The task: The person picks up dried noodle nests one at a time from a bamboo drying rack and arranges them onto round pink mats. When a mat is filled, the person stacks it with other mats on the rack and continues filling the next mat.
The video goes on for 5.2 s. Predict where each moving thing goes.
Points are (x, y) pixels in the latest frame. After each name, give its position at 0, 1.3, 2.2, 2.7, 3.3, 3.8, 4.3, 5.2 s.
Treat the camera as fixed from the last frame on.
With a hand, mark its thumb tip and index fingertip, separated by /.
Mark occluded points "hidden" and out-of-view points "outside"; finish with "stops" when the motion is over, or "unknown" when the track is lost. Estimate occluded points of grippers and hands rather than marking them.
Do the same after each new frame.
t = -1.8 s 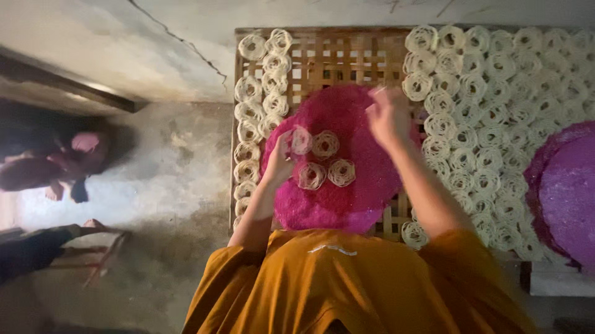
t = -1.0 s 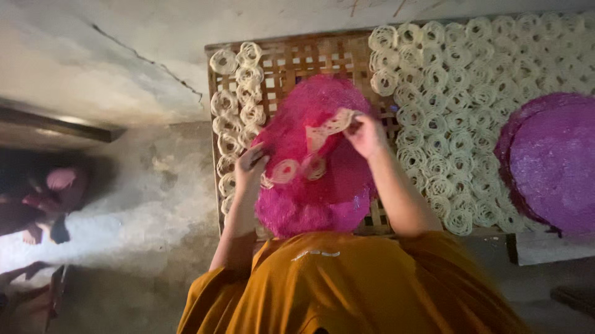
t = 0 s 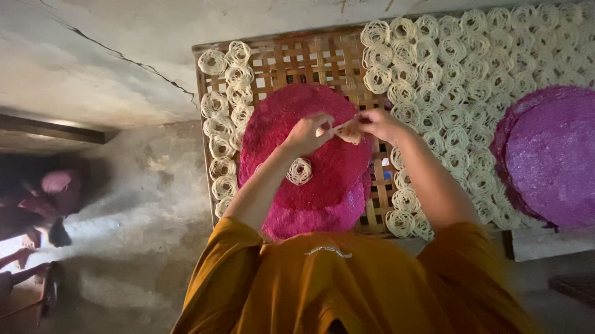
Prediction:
dark red-pink round mesh mat: (305, 147) (305, 147) (305, 147) (305, 147) (305, 147) (305, 147) (313, 144) (291, 143)
dried noodle nest: (351, 133) (379, 101) (379, 108) stops
dried noodle nest: (324, 130) (306, 145) (328, 140) (376, 121) (376, 120) (380, 134) stops
dried noodle nest: (298, 171) (298, 171) (298, 171) (298, 171) (298, 171) (301, 176) (326, 170) (377, 142)
left hand: (329, 132)/(328, 128) (307, 140)/(307, 137) (312, 133)/(319, 120) (293, 170)/(292, 153) (289, 163)/(287, 156) (300, 167)/(295, 157) (273, 167)/(268, 148) (238, 167)/(234, 159)
right hand: (354, 129)/(352, 122) (379, 100)/(380, 92) (336, 138)/(333, 137) (381, 115)/(382, 113) (378, 111)/(375, 105) (375, 119)/(382, 111) (345, 160)/(340, 161) (390, 136)/(389, 129)

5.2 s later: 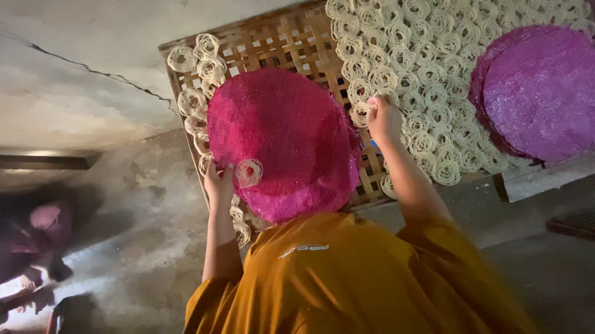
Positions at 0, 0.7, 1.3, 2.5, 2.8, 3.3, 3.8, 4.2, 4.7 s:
dark red-pink round mesh mat: (277, 132) (293, 113) (269, 128) (481, 56) (538, 83) (532, 94) stops
dried noodle nest: (362, 114) (367, 112) (365, 133) (372, 135) stops
dried noodle nest: (248, 173) (248, 173) (248, 173) (248, 173) (248, 173) (259, 162) (262, 176) (341, 165) (370, 157)
left hand: (229, 165)/(223, 158) (285, 148)/(286, 148) (227, 161)/(227, 153) (279, 159)/(267, 147) (262, 172)/(252, 160) (249, 147)/(237, 134) (261, 171)/(262, 167) (312, 192)/(308, 178) (321, 188)/(322, 179)
right hand: (373, 108)/(371, 101) (298, 153)/(296, 150) (372, 129)/(375, 122) (518, 85)/(516, 80) (581, 103)/(577, 116) (427, 129)/(435, 113) (307, 179)/(300, 178) (338, 155)/(334, 153) (375, 152)/(374, 132)

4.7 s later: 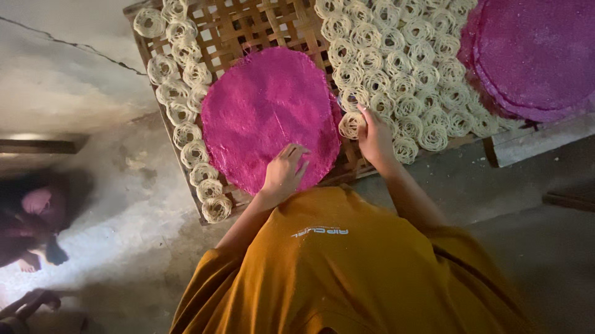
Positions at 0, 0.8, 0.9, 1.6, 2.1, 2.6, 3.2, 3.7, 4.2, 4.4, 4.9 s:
bright pink round mesh mat: (270, 121) (270, 121) (270, 121) (270, 121) (274, 126) (262, 134) (188, 211) (334, 58) (485, 63) (536, 65) (543, 66)
left hand: (307, 162)/(307, 153) (347, 116)/(352, 106) (346, 115)/(350, 107) (290, 117)/(294, 104) (243, 157)/(230, 146) (252, 145)/(249, 136) (155, 232)/(152, 224) (275, 152)/(268, 124) (260, 91)/(252, 75) (264, 84)/(259, 74) (274, 91)/(269, 84)
right hand: (363, 124)/(360, 102) (359, 129)/(365, 109) (359, 130)/(368, 111) (343, 123)/(348, 112) (316, 75)/(323, 66) (272, 164)/(260, 155) (276, 161)/(272, 151) (400, 46)/(395, 43) unknown

